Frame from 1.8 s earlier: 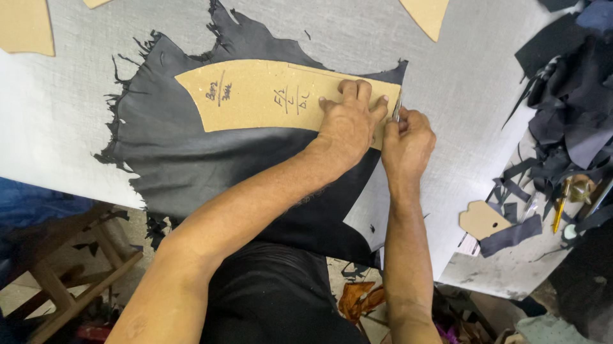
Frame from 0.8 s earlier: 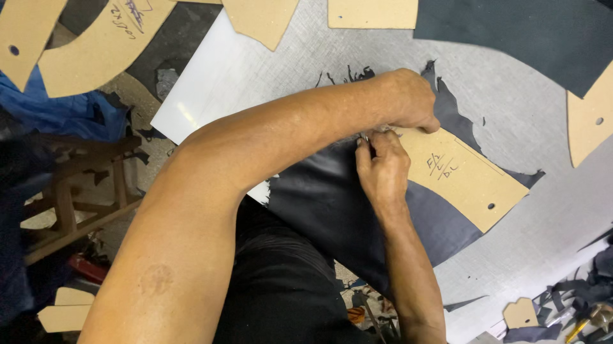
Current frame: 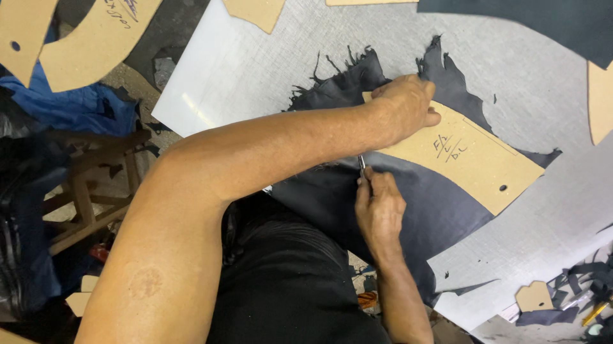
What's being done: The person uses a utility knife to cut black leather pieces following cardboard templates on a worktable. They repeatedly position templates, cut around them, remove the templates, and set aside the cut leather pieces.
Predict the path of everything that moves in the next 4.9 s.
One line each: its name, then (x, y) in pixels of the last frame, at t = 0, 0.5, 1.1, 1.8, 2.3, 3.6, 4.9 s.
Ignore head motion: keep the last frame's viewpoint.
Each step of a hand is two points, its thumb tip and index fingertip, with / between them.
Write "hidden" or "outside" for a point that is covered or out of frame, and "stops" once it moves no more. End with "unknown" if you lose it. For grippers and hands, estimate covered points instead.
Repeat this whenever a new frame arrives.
metal utility knife: (364, 170) (413, 164) (508, 198) outside (284, 313) (464, 240) outside
long curved cardboard template: (450, 150) (444, 146) (448, 145) outside (337, 313) (581, 239) (581, 239)
curved dark leather panel: hidden hidden hidden (385, 57) hidden (437, 131) outside
left hand: (387, 119)/(421, 110) (372, 104)/(417, 108) (355, 113)/(413, 106) unknown
right hand: (364, 178)/(368, 167) (417, 186)/(414, 160) (490, 186)/(496, 182) outside (299, 309)/(298, 308) (460, 228)/(462, 223) outside

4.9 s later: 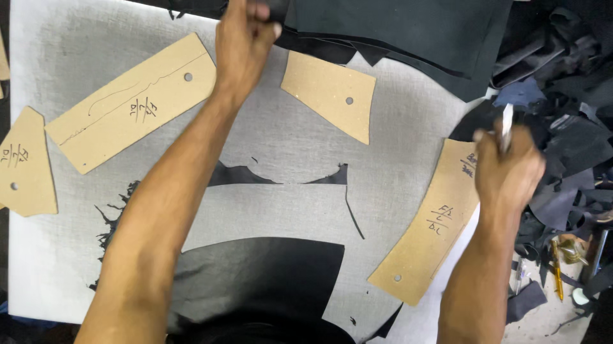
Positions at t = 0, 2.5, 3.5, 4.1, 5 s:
metal utility knife: (506, 129) hidden (352, 212) (196, 200) outside
large ragged black leather hide: (244, 277) (244, 277) (244, 277) (211, 284) (217, 280)
left hand: (274, 25)/(261, 20) (214, 338)/(202, 327) (186, 246)/(183, 237) (196, 185)/(173, 178) (186, 179)/(170, 173)
right hand: (484, 140)/(495, 138) (265, 218)/(269, 211) (348, 212)/(359, 202) (212, 204)/(214, 187) outside

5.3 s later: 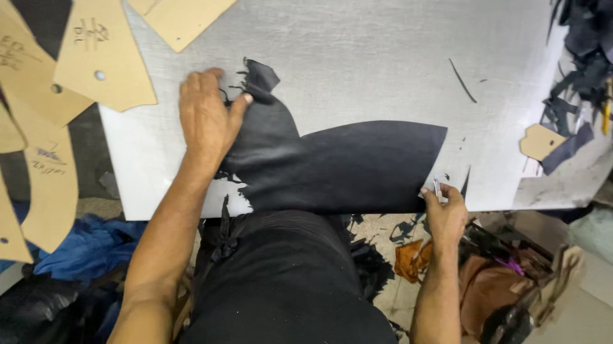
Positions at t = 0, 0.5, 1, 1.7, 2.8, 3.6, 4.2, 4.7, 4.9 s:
metal utility knife: (439, 192) (430, 195) (417, 122) (536, 100) stops
large ragged black leather hide: (321, 172) (329, 171) (320, 124) (298, 122) (322, 130) (318, 131) (317, 141) (312, 146) (312, 146)
tapered cardboard template: outside outside outside outside outside outside (505, 7) (508, 39) (497, 47)
left hand: (247, 98)/(226, 80) (264, 111)/(251, 110) (250, 24)/(236, 16) (414, 134)/(404, 85) (276, 55)/outside (257, 50)/outside (262, 7)/outside outside outside
right hand: (429, 193)/(444, 191) (425, 183)/(429, 188) (409, 119)/(421, 117) (433, 191)/(450, 185) (410, 25)/outside outside (483, 63)/(481, 63) (481, 99)/(480, 101) (473, 105)/(472, 106)

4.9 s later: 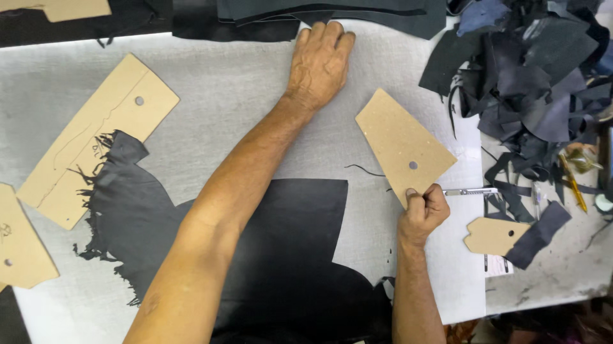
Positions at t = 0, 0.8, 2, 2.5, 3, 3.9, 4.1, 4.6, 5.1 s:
tapered cardboard template: (404, 145) (383, 138) (394, 125) (393, 127) (389, 127) (390, 121) (393, 114) (412, 104) (404, 110)
small angular black leather piece: hidden hidden hidden hidden hidden (305, 173) (305, 184) (305, 184) (319, 166)
smooth black leather panel: (225, 26) (225, 26) (188, 0) outside outside hidden hidden hidden hidden
left hand: (337, 50)/(343, 37) (424, 108)/(432, 92) (183, 0)/outside outside outside (301, 212)/(307, 200) (284, 265)/(287, 247) (292, 260)/(281, 229) (306, 158)/(291, 151)
right hand: (414, 193)/(412, 195) (388, 173)/(402, 157) (397, 170)/(409, 162) (395, 173)/(409, 161) (392, 175)/(406, 162) (396, 165)/(408, 154) (400, 153)/(420, 144) (405, 138)/(444, 121) (402, 144)/(451, 129)

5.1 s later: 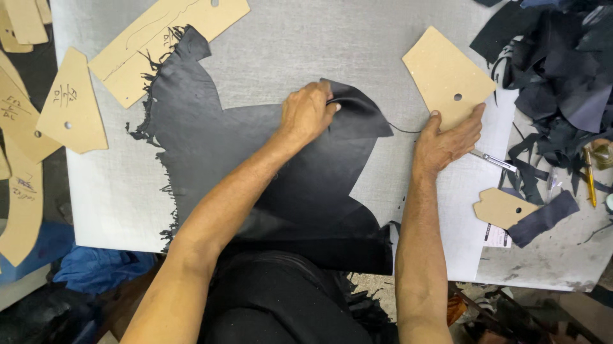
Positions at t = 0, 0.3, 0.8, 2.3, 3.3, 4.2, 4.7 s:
metal utility knife: (493, 161) (493, 161) (493, 161) (493, 161) (350, 131) (414, 149) (406, 164)
small notched cardboard template: (503, 208) (503, 208) (503, 208) (368, 158) (350, 148) (373, 151) (382, 155)
small angular black leather piece: (356, 110) (444, 18) (369, 42) (395, 138) (333, 153) (391, 168) (386, 174)
left hand: (344, 105)/(331, 95) (396, 32)/(382, 35) (344, 52)/(353, 44) (346, 177)/(353, 139) (387, 213)/(377, 167) (361, 167)/(394, 148) (367, 165)/(401, 151)
right hand: (435, 115)/(486, 106) (436, 117)/(473, 105) (378, 125)/(392, 109) (404, 171)/(445, 163) (367, 143)/(358, 128) (433, 171)/(427, 156) (398, 176)/(406, 169)

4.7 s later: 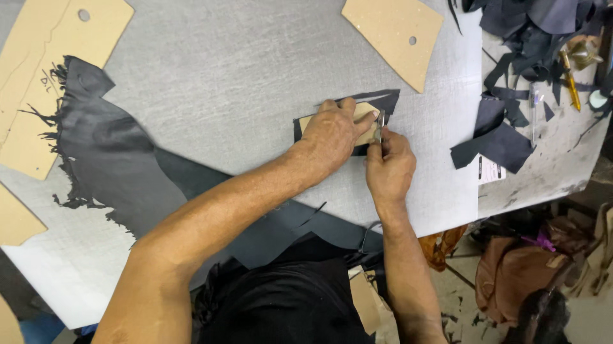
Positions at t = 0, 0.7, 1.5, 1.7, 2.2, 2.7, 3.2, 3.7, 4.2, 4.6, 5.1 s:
metal utility knife: (380, 128) (404, 157) (322, 154) (316, 147) (331, 180) (371, 145) (373, 208) (405, 202) (440, 179) (475, 158) (475, 158)
large ragged black leather hide: (182, 186) (182, 186) (182, 186) (182, 186) (182, 186) (182, 186) (182, 186) (182, 186) (182, 186) (204, 268) (192, 229)
small notched cardboard template: (352, 122) (357, 124) (358, 137) (363, 133) (359, 138) (356, 124) (333, 131) (494, 93) stops
small angular black leather piece: (362, 146) (367, 149) hidden hidden hidden hidden hidden (499, 59) (492, 59) stops
left hand: (340, 139)/(371, 112) (337, 140)/(373, 121) (360, 124)/(367, 128) (361, 120)/(361, 123) (348, 128)/(370, 128) (324, 127)/(368, 122) (320, 142)/(317, 106) (461, 78)/(474, 69) (408, 216)/(418, 176) (211, 191)/(214, 186) (287, 222)/(296, 190)
right hand: (376, 141)/(381, 130) (407, 170)/(405, 162) (321, 162)/(325, 151) (309, 145)/(314, 145) (337, 191)/(333, 177) (385, 150)/(369, 139) (394, 210)/(384, 200) (405, 204)/(408, 195) (443, 134)/(460, 115) (306, 152)/(316, 140) (403, 183)/(406, 175)

